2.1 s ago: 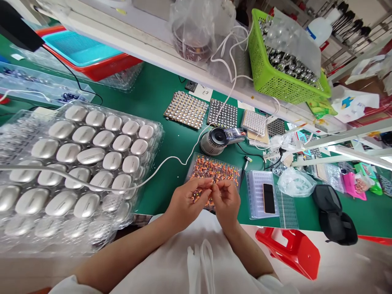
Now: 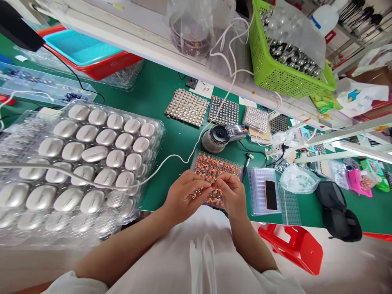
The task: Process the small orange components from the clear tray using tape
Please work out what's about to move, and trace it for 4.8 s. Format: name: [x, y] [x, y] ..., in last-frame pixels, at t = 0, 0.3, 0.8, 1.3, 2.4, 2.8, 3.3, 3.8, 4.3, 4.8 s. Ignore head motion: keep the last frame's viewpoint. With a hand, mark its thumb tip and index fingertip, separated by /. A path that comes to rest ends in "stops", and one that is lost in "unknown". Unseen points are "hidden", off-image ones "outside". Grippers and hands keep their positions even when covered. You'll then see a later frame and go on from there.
small orange component: [213, 185] [213, 184] [209, 185] [208, 187] [230, 184] [225, 178] hidden hidden hidden hidden
small orange component: hidden hidden hidden hidden hidden hidden [217, 180] [216, 181] [207, 180] [196, 172]
left hand: [209, 188]/[211, 187] [211, 186]/[213, 183] [206, 184]/[207, 185] [206, 184]/[207, 188] [206, 182]/[201, 180] [202, 178]/[198, 176] [202, 177]/[199, 177] [206, 180]/[207, 177] [207, 183]/[206, 180] [197, 172]/[197, 173]
right hand: [218, 180]/[218, 181] [217, 182]/[216, 183] [213, 186]/[212, 185] [211, 185]/[212, 186] [232, 181]/[230, 188] [227, 178]/[226, 182] [219, 179]/[220, 178] [219, 178]/[218, 179] [210, 181]/[210, 180] [216, 158]/[215, 159]

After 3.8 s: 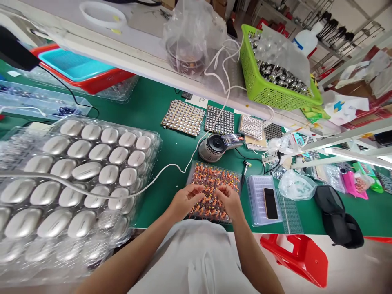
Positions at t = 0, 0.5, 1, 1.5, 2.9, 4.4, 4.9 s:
small orange component: [214, 193] [205, 194] [193, 185] [188, 179] [215, 201] [210, 198] [212, 198]
left hand: [204, 194]/[204, 189] [205, 198]/[204, 194] [195, 186]/[194, 186] [188, 179]/[189, 181] [214, 201]/[213, 195] [209, 202]/[213, 194] [209, 201]/[208, 196]
right hand: [217, 190]/[216, 191] [208, 195]/[208, 194] [213, 169]/[212, 169] [203, 133]/[204, 131] [219, 202]/[218, 203] [213, 194]/[213, 193] [216, 198]/[213, 188]

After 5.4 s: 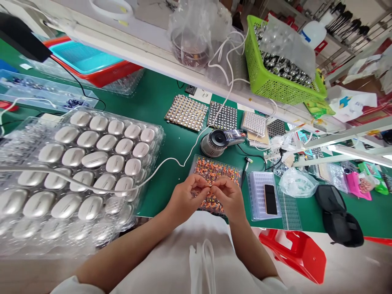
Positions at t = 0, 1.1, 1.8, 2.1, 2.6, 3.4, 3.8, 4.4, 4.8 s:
small orange component: [211, 189] [197, 209] [223, 187] [221, 185] hidden hidden hidden hidden hidden
small orange component: hidden hidden hidden hidden [213, 185] [211, 188] [200, 177] [193, 171] [199, 166]
left hand: [209, 190]/[206, 187] [201, 204]/[198, 208] [208, 191]/[202, 190] [203, 189]/[199, 188] [199, 188]/[195, 189] [212, 184]/[212, 185] [199, 177]/[199, 180] [193, 170]/[193, 173] [200, 167]/[201, 167]
right hand: [213, 188]/[214, 188] [200, 208]/[203, 203] [224, 186]/[222, 190] [221, 183]/[221, 188] [214, 183]/[215, 183] [210, 191]/[210, 191] [213, 162]/[212, 161] [207, 125]/[208, 124] [218, 149]/[216, 152]

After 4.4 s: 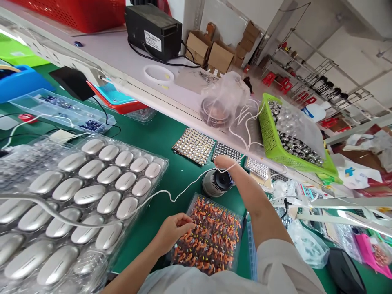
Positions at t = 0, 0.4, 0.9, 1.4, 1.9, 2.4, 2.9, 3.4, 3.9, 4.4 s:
small orange component: [194, 225] [203, 223] [223, 259] [221, 267] [221, 261] [220, 257] [219, 260] [218, 268] [221, 267] [218, 269]
left hand: [194, 223]/[193, 226] [204, 227]/[204, 224] [221, 255]/[220, 250] [221, 265]/[223, 258] [218, 262]/[222, 255] [218, 264]/[223, 257] [218, 264]/[216, 254] [216, 266]/[211, 255] [219, 270]/[221, 269] [218, 267]/[215, 266]
right hand: [213, 165]/[214, 164] [225, 204]/[222, 205] [231, 266]/[229, 262] [226, 264]/[225, 265] [225, 258]/[223, 260] [223, 255]/[223, 249] [224, 260]/[219, 249] [222, 266]/[222, 263] [225, 261]/[225, 261] [221, 266]/[221, 265]

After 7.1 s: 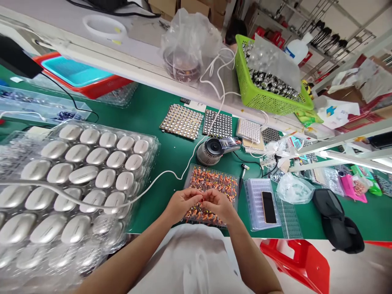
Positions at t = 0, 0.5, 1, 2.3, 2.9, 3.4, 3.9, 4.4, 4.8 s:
small orange component: [202, 199] [192, 190] [188, 186] [208, 204] [207, 200] [206, 197] [205, 203] [205, 203] [208, 200]
left hand: [201, 196]/[203, 197] [194, 189]/[193, 190] [188, 185]/[188, 186] [206, 207]/[208, 202] [204, 205]/[210, 200] [202, 201]/[209, 198] [204, 203]/[202, 199] [202, 202]/[199, 202] [203, 206]/[208, 202]
right hand: [203, 204]/[203, 200] [213, 137]/[212, 134] [209, 134]/[210, 136] [211, 205]/[211, 206] [210, 200]/[210, 202] [207, 196]/[208, 194] [214, 200]/[210, 192] [210, 200]/[210, 200] [211, 197]/[210, 197]

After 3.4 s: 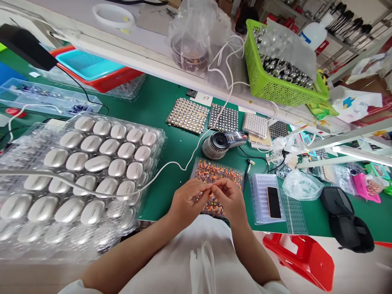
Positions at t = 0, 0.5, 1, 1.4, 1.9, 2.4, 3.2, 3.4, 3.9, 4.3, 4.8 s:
small orange component: [212, 187] [212, 193] [211, 192] [214, 190] [210, 192] [206, 215] [213, 183] [212, 182] hidden hidden hidden
left hand: [209, 191]/[215, 188] [210, 192]/[209, 189] [208, 192]/[205, 192] [210, 196]/[215, 192] [209, 193]/[208, 194] [211, 211]/[208, 212] [198, 190]/[195, 190] [196, 190]/[193, 191] [196, 189]/[193, 191] [195, 186]/[195, 184] [199, 186]/[200, 184]
right hand: [214, 186]/[214, 185] [220, 190]/[216, 182] [216, 190]/[216, 190] [217, 187]/[216, 187] [213, 195]/[212, 191] [210, 215]/[209, 208] [212, 182]/[212, 188] [212, 182]/[213, 184] [206, 184]/[206, 184] [209, 184]/[208, 185] [209, 185]/[209, 185]

